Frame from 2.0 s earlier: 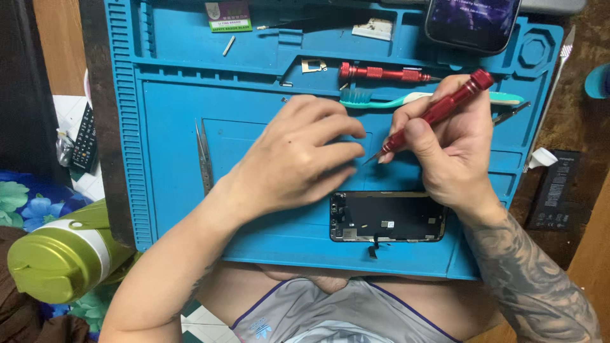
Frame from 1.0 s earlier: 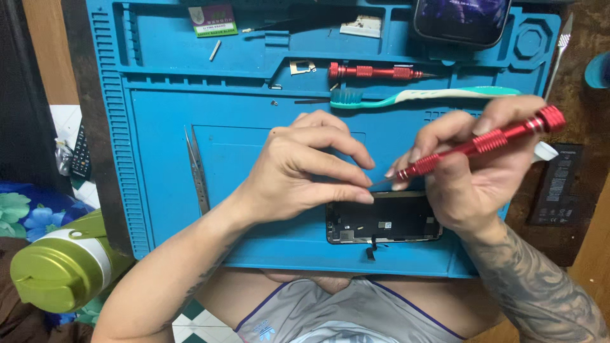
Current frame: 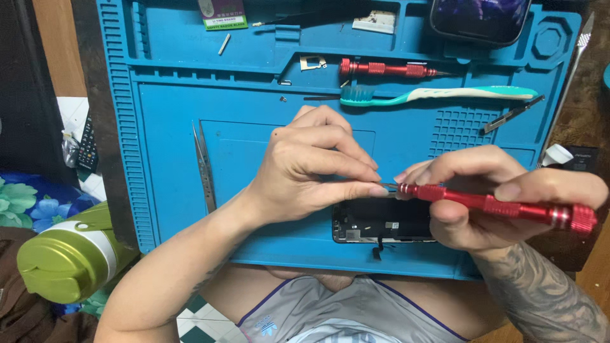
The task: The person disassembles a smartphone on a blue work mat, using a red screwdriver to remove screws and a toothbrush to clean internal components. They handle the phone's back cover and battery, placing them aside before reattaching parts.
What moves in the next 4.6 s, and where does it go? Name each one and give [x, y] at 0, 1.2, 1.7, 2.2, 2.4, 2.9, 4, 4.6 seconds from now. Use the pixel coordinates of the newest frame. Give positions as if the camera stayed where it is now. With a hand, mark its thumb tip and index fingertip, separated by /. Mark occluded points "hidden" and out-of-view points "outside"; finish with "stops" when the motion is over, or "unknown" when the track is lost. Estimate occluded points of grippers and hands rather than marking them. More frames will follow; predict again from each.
red precision screwdriver: [491, 204] [493, 204] [489, 200] [489, 199] [487, 199] [488, 199] [498, 191] [425, 171]
left hand: [382, 194]/[378, 179] [383, 192]/[360, 183] [381, 190]/[361, 182] [381, 189]/[361, 178] [380, 186]/[362, 178] [380, 186]/[363, 179] [384, 210]/[362, 155] [357, 249]/[350, 226]
right hand: [433, 215]/[448, 192] [443, 209]/[441, 173] [440, 203]/[451, 167] [444, 203]/[505, 178] [446, 203]/[509, 184] [443, 203]/[501, 178] [460, 197]/[519, 176] [406, 170]/[423, 162]

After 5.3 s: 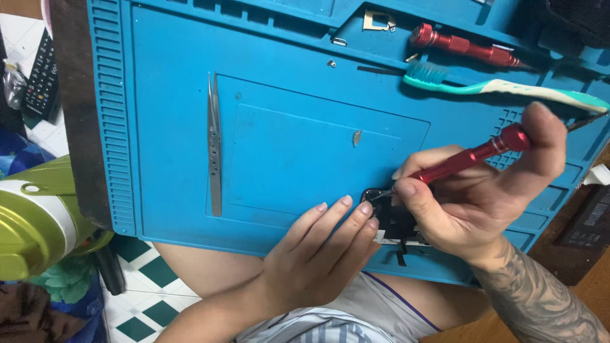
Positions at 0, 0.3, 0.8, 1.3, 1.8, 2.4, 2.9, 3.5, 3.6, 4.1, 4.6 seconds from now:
red precision screwdriver: [467, 158] [459, 162] [453, 179] [456, 194] [450, 196] [449, 200] [449, 199] [440, 208] [432, 219] [417, 225] [407, 229]
right hand: [403, 172]/[530, 119] [402, 170]/[504, 129] [396, 183]/[486, 164] [500, 190]/[405, 185] [461, 192]/[399, 188] [500, 196]/[399, 191] [501, 192]/[404, 193] [403, 209]/[393, 202] [373, 213]/[386, 203] [380, 222]/[379, 195] [380, 230]/[386, 189]

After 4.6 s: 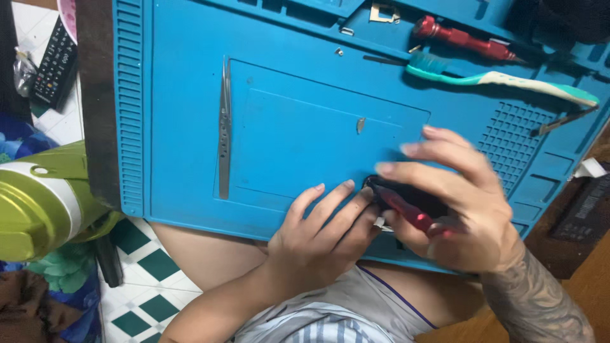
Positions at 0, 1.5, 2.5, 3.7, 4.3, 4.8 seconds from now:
red precision screwdriver: [410, 212] [434, 206] [423, 207] [420, 201] [418, 202] [411, 214]
left hand: [378, 232]/[376, 214] [380, 231]/[380, 210] [379, 233]/[376, 211] [382, 234]/[375, 215] [376, 234]/[368, 214] [355, 219]/[344, 193]
right hand: [384, 213]/[390, 173] [391, 195]/[388, 188] [375, 206]/[420, 203] [377, 206]/[421, 200] [385, 200]/[418, 197] [396, 213]/[438, 229]

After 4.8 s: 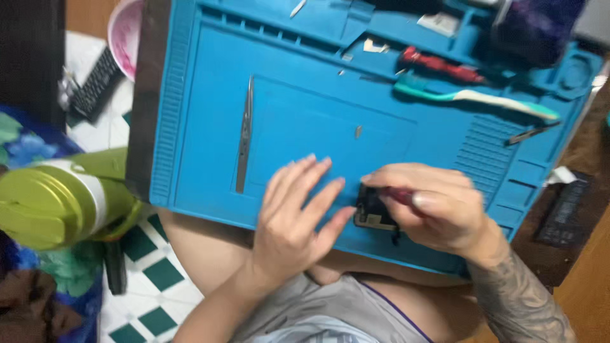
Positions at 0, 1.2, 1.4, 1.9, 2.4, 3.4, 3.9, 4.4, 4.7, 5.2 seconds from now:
red precision screwdriver: [398, 195] [434, 210] [436, 204] [439, 209] [432, 209] [429, 209] [484, 168] [470, 147] [477, 153] [435, 100]
left hand: [354, 209]/[344, 186] [364, 222]/[363, 200] [366, 221]/[363, 200] [367, 223]/[364, 199] [367, 223]/[363, 201] [369, 227]/[360, 200] [374, 229]/[364, 201] [375, 235]/[362, 205] [358, 218]/[350, 206] [356, 211]/[336, 220]
right hand: [388, 201]/[417, 197] [391, 206]/[399, 184] [400, 197]/[398, 179] [397, 199]/[408, 184] [396, 199]/[399, 181] [384, 205]/[397, 180] [454, 174]/[469, 159] [433, 137]/[468, 134] [441, 153]/[477, 142] [409, 96]/[431, 87]

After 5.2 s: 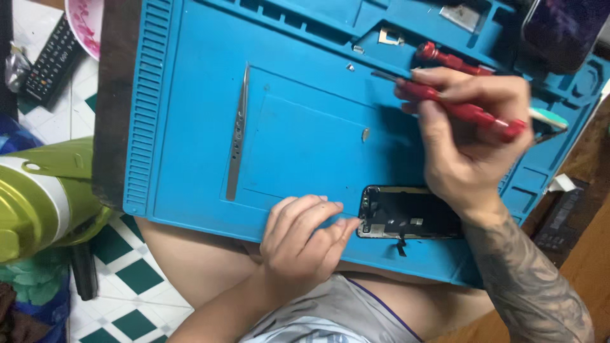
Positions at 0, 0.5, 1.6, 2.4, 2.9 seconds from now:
red precision screwdriver: [457, 109] [501, 137] [445, 206] stops
left hand: [360, 222]/[340, 232] [360, 226]/[346, 219] [361, 220]/[356, 221] stops
right hand: [428, 103]/[454, 95] [456, 133]/[486, 122] [420, 212]/[440, 196] [417, 212]/[439, 197] [417, 213]/[434, 202]

